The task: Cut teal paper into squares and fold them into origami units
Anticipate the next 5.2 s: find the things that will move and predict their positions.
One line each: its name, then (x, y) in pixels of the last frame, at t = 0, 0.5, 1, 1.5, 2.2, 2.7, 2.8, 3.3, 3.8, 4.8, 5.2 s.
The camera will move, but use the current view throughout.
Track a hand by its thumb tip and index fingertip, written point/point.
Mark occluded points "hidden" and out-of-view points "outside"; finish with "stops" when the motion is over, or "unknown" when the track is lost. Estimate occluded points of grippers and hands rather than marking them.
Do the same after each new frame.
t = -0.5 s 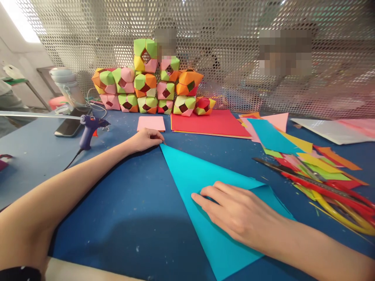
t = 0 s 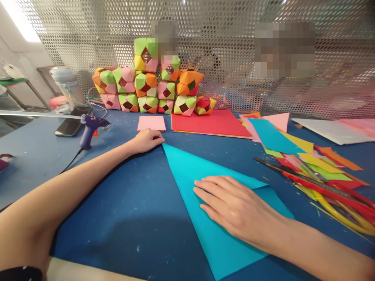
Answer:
left hand: (164, 140)/(161, 145) (165, 142)/(161, 145) (164, 141)/(162, 143) (165, 141)/(164, 141) (166, 140)/(165, 140) (161, 134)/(162, 133) (158, 128)/(162, 124) (186, 168)/(192, 173) (161, 139)/(165, 140) (194, 200)/(184, 185) (189, 199)/(186, 180)
right hand: (203, 203)/(193, 192) (203, 203)/(190, 192) (200, 208)/(190, 193) (201, 212)/(192, 196) (199, 222)/(193, 196) (199, 223)/(192, 195) (198, 223)/(191, 194) (196, 223)/(190, 190) (196, 223)/(189, 191) (226, 240)/(216, 206) (165, 148)/(158, 143)

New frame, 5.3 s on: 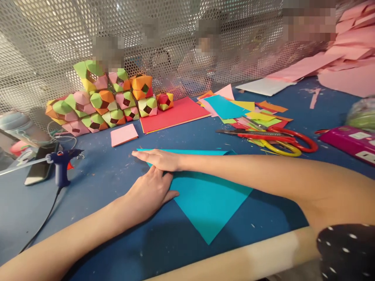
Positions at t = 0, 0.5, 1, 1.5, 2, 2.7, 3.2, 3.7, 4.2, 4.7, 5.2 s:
teal paper sheet: (199, 183) (196, 182) (197, 180) (197, 185) (195, 183) (198, 181) (198, 180) (196, 181) (199, 178) (193, 179) (212, 173)
left hand: (175, 193)/(169, 179) (176, 192)/(168, 181) (176, 193)/(168, 182) (176, 197)/(167, 186) (176, 196)/(167, 188) (178, 196)/(171, 189) (178, 189)/(172, 183) (167, 177)/(162, 169) (169, 175)/(161, 168) (178, 154)/(179, 146) (190, 145)/(182, 148)
right hand: (134, 155)/(131, 154) (203, 174)/(189, 156) (193, 167)/(181, 154) (144, 160)/(133, 155) (142, 165)/(134, 152) (143, 161)/(134, 151) (143, 161)/(134, 151) (149, 159)/(137, 148) (190, 158)/(178, 143) (200, 153)/(199, 151) (211, 143)/(209, 148)

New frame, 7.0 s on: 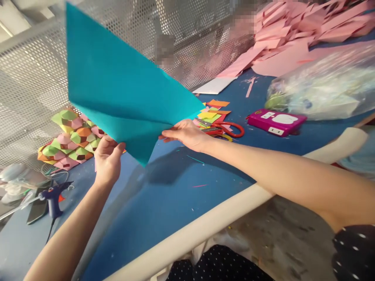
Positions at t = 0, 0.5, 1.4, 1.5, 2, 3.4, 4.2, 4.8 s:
teal paper sheet: (126, 95) (150, 185) (142, 165) (143, 166) (144, 167) (146, 168) stops
left hand: (125, 143)/(121, 142) (124, 201)/(129, 188) (122, 186)/(115, 198) (123, 183)/(114, 195) (125, 181)/(125, 187) (125, 184)/(124, 186) (125, 183)/(124, 182) (125, 184)/(124, 182)
right hand: (160, 134)/(163, 136) (167, 160)/(162, 164) (160, 162)/(178, 158) (161, 162)/(178, 159) (164, 166)/(179, 164) (161, 171)/(177, 166) (169, 164)/(169, 161) (170, 164)/(166, 159)

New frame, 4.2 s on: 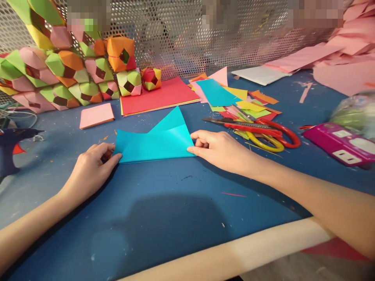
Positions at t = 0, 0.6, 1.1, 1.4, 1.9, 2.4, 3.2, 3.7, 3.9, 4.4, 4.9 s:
left hand: (121, 156)/(117, 153) (121, 156)/(118, 153) (121, 157)/(117, 139) (121, 161)/(138, 157) (121, 161)/(137, 156) (124, 166)/(139, 156) (137, 179)/(141, 162) (146, 186)/(149, 162) (150, 184)/(151, 160) (152, 185)/(149, 162) unknown
right hand: (190, 148)/(188, 144) (190, 149)/(185, 140) (190, 151)/(184, 133) (192, 149)/(179, 141) (190, 141)/(187, 127) (191, 147)/(183, 132) (192, 148)/(183, 140) (194, 146)/(176, 139) (189, 149)/(163, 150) (198, 153)/(173, 158) (220, 155)/(196, 164)

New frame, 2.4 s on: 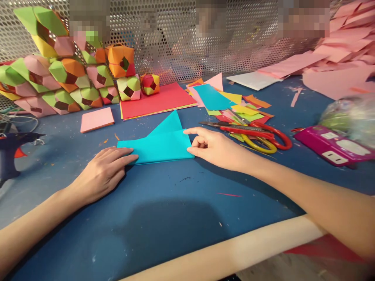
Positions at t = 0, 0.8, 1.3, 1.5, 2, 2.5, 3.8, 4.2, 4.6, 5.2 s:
red and black utility knife: (231, 126) (231, 126) (231, 126) (231, 126) (231, 126) (231, 126) (231, 126) (230, 126) (215, 121) (228, 151)
left hand: (124, 168)/(139, 158) (138, 181)/(141, 164) (146, 188)/(149, 164) (150, 186)/(151, 162) (152, 187)/(148, 165) unknown
right hand: (189, 149)/(182, 135) (190, 150)/(181, 143) (192, 148)/(174, 142) (188, 152)/(163, 153) (196, 155)/(172, 160) (216, 156)/(194, 165) (223, 129)/(214, 129) (231, 130)/(224, 129) (218, 124)/(206, 121) (230, 153)/(216, 145)

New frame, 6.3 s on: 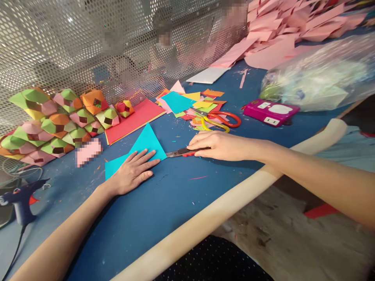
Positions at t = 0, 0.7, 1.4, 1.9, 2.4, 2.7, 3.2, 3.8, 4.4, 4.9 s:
red and black utility knife: (192, 151) (193, 154) (191, 158) (188, 160) (183, 163) (181, 164) (181, 166) (180, 166) (175, 169) (173, 171)
right hand: (194, 153)/(186, 155) (194, 156)/(187, 158) (192, 160)/(184, 159) (191, 163)/(183, 164) (187, 166)/(180, 167) (184, 167)/(177, 169) (186, 170)/(173, 167) (184, 170)/(174, 170) (180, 174)/(170, 174) (175, 177)/(167, 176)

